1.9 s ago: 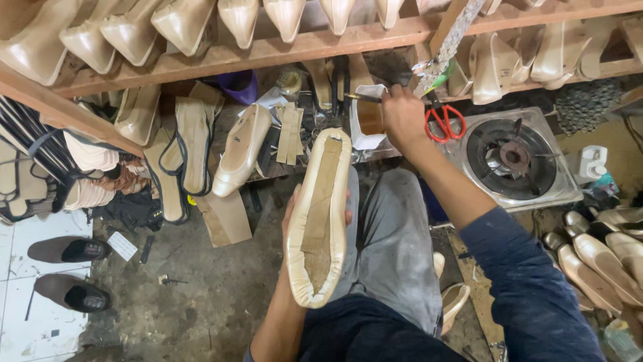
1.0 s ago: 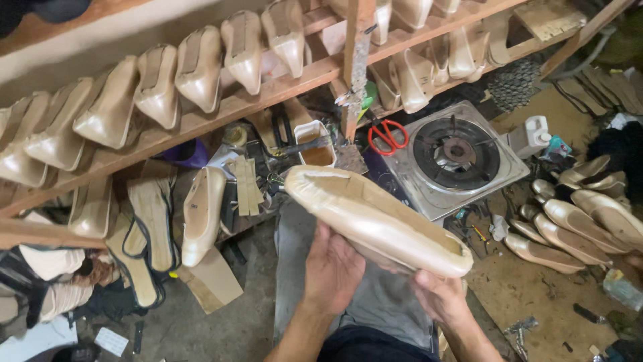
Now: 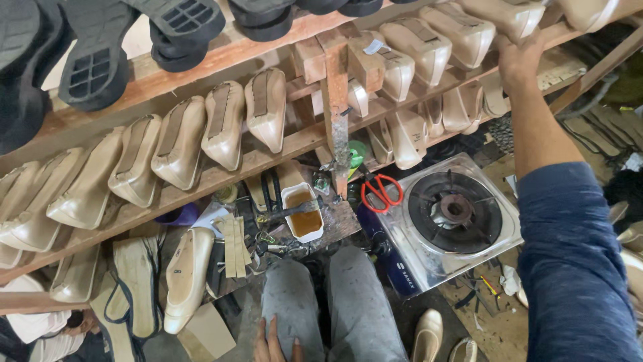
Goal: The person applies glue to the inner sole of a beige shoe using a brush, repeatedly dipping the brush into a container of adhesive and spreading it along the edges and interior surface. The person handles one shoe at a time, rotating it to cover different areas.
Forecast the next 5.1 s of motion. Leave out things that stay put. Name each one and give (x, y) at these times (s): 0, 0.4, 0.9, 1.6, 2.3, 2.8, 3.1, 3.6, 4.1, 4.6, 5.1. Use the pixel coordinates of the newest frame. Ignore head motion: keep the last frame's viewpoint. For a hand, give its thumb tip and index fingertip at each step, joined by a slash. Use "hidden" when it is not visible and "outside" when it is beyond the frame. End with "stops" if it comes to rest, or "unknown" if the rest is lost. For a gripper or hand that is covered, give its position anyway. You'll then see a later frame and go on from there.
beige shoe on a last: (510, 14) (511, 34) (514, 36) hidden hidden hidden hidden hidden hidden hidden hidden
beige shoe on a last: (427, 337) (427, 337) (427, 337) (427, 337) (427, 337) (427, 337) (427, 337) (427, 337) (446, 344) (308, 286) (343, 352)
left hand: (295, 335)/(272, 315) (296, 339)/(272, 315) (304, 334)/(273, 306) outside outside (335, 353)/(370, 338) (277, 347)/(262, 321) (285, 338)/(268, 315) outside/(362, 324) (258, 274)/(295, 246) outside/(316, 337)
right hand: (494, 30)/(510, 11) (483, 42)/(501, 23) (447, 154)/(452, 142) outside outside outside (447, 304)/(442, 308) (399, 349)/(408, 348) outside/(467, 359) outside/(343, 325) (377, 294)/(362, 292)

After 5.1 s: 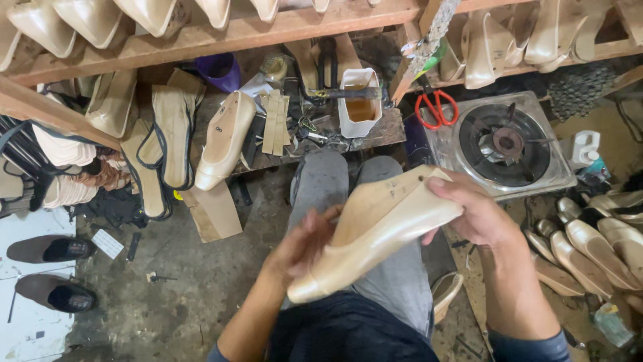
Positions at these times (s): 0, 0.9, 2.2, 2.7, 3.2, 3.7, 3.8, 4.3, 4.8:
dark glue brush with yellow handle end: (344, 94) (386, 62) (378, 80) (418, 184) (402, 195) (403, 205) (401, 212) (396, 245) (385, 271)
beige shoe on a last: (374, 231) (323, 236) (313, 227) (327, 205) (331, 209) (334, 211) (334, 210) (331, 206) (324, 204)
left hand: (309, 219)/(356, 210) (296, 226)/(335, 217) (284, 214)/(327, 205) (293, 196)/(343, 190) (298, 202)/(346, 188) (301, 204)/(349, 192) (299, 207)/(346, 194) (296, 204)/(341, 197) (293, 203)/(337, 194)
right hand: (435, 179)/(409, 183) (384, 76)/(386, 65) (377, 107)/(388, 99) (366, 177)/(373, 159) (367, 182)/(366, 167) (363, 185)/(365, 171) (366, 191)/(362, 176) (368, 223)/(357, 204) (357, 257)/(348, 217)

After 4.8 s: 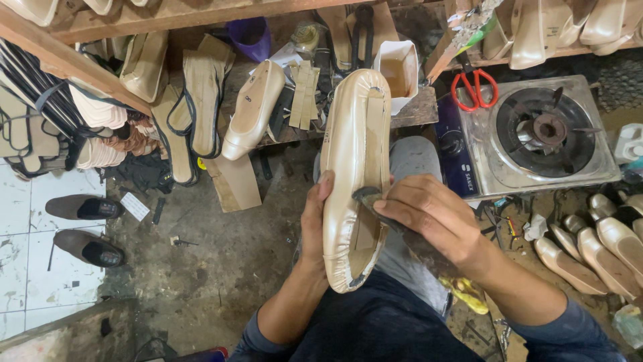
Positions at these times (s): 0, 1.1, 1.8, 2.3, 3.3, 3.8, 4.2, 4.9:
dark glue brush with yellow handle end: (424, 249) (444, 195) (420, 42) (435, 187) (422, 231) (426, 248) (426, 269) (432, 282)
beige shoe on a last: (356, 181) (347, 176) (332, 172) (353, 151) (358, 160) (363, 164) (364, 166) (366, 169)
left hand: (325, 177)/(369, 171) (313, 167)/(364, 163) (296, 178)/(308, 144) (325, 175)/(321, 127) (331, 173)/(329, 130) (333, 169)/(341, 131) (333, 167)/(344, 132) (336, 167)/(347, 135)
right hand: (391, 235)/(386, 193) (408, 180)/(386, 174) (409, 76)/(423, 70) (383, 183)/(383, 166) (385, 219)/(378, 200) (394, 230)/(379, 199) (396, 238)/(379, 207) (394, 251)/(377, 223)

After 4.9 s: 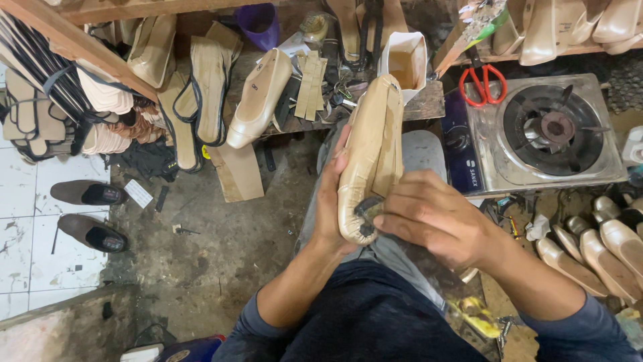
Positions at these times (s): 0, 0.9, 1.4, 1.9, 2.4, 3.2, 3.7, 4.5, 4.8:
dark glue brush with yellow handle end: (434, 269) (426, 155) (419, 206) (410, 57) (433, 37) (499, 187) (507, 193) (422, 54) (420, 39)
beige shoe on a last: (371, 159) (374, 158) (367, 170) (349, 171) (339, 161) (386, 156) (389, 159) (360, 165) (351, 160)
left hand: (341, 155)/(353, 125) (346, 156)/(359, 120) (334, 158)/(349, 133) (363, 226)/(320, 150) (364, 199)/(305, 151) (409, 217)/(366, 175) (410, 221)/(370, 173) (381, 210)/(332, 155) (368, 203)/(326, 155)
right hand: (397, 239)/(381, 210) (393, 206)/(386, 191) (397, 221)/(393, 208) (406, 77)/(415, 72) (422, 72)/(437, 64) (427, 190)/(434, 172) (426, 199)/(429, 179) (410, 74)/(421, 69) (412, 66)/(425, 61)

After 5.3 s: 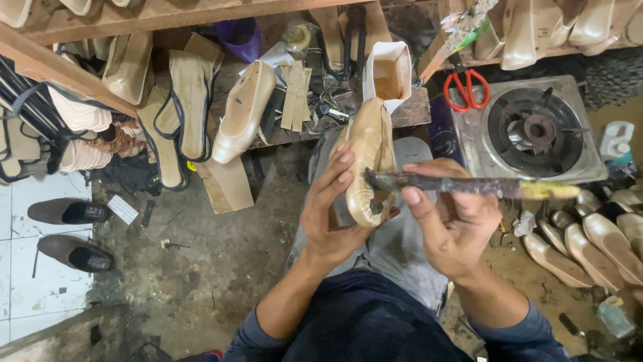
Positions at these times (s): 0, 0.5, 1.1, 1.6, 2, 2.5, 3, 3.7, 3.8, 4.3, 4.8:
dark glue brush with yellow handle end: (470, 186) (486, 148) (492, 206) (501, 233) (498, 244) (506, 245) (496, 257) (494, 263) (497, 263) (487, 257) (461, 242)
beige shoe on a last: (368, 161) (378, 172) (379, 178) (382, 180) (384, 183) (392, 195) (389, 204) (388, 211) (387, 210) (387, 214) (377, 223)
left hand: (393, 211)/(349, 175) (405, 228)/(367, 188) (402, 227)/(365, 186) (403, 230)/(363, 186) (404, 234)/(366, 187) (407, 244)/(369, 181) (405, 248)/(371, 178) (406, 253)/(374, 173) (403, 251)/(371, 172) (398, 250)/(365, 170) (343, 219)/(352, 155)
right hand: (409, 188)/(417, 169) (423, 176)/(421, 160) (417, 209)/(420, 189) (421, 220)/(424, 201) (420, 224)/(419, 207) (430, 224)/(426, 205) (417, 230)/(415, 213) (418, 232)/(414, 216) (426, 230)/(414, 216) (413, 231)/(411, 215) (404, 198)/(410, 187)

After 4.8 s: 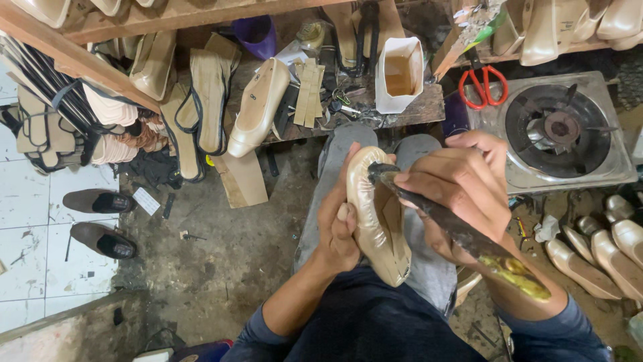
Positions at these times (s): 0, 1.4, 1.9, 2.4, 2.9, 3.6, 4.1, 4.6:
dark glue brush with yellow handle end: (457, 231) (430, 272) (435, 249) (427, 273) (422, 268) (425, 256) (495, 137) (491, 113)
beige shoe on a last: (378, 214) (372, 224) (373, 225) (374, 229) (375, 232) (373, 233) (372, 227) (348, 224)
left hand: (343, 207)/(356, 147) (341, 198)/(358, 144) (341, 194)/(359, 145) (337, 186)/(360, 145) (339, 191)/(368, 145) (343, 198)/(372, 150) (350, 213)/(375, 161) (285, 163)/(346, 140)
right hand: (402, 188)/(407, 176) (390, 215)/(385, 207) (394, 197)/(390, 185) (389, 218)/(382, 209) (393, 216)/(385, 205) (383, 204)/(388, 196) (432, 188)/(431, 174) (427, 152)/(425, 140)

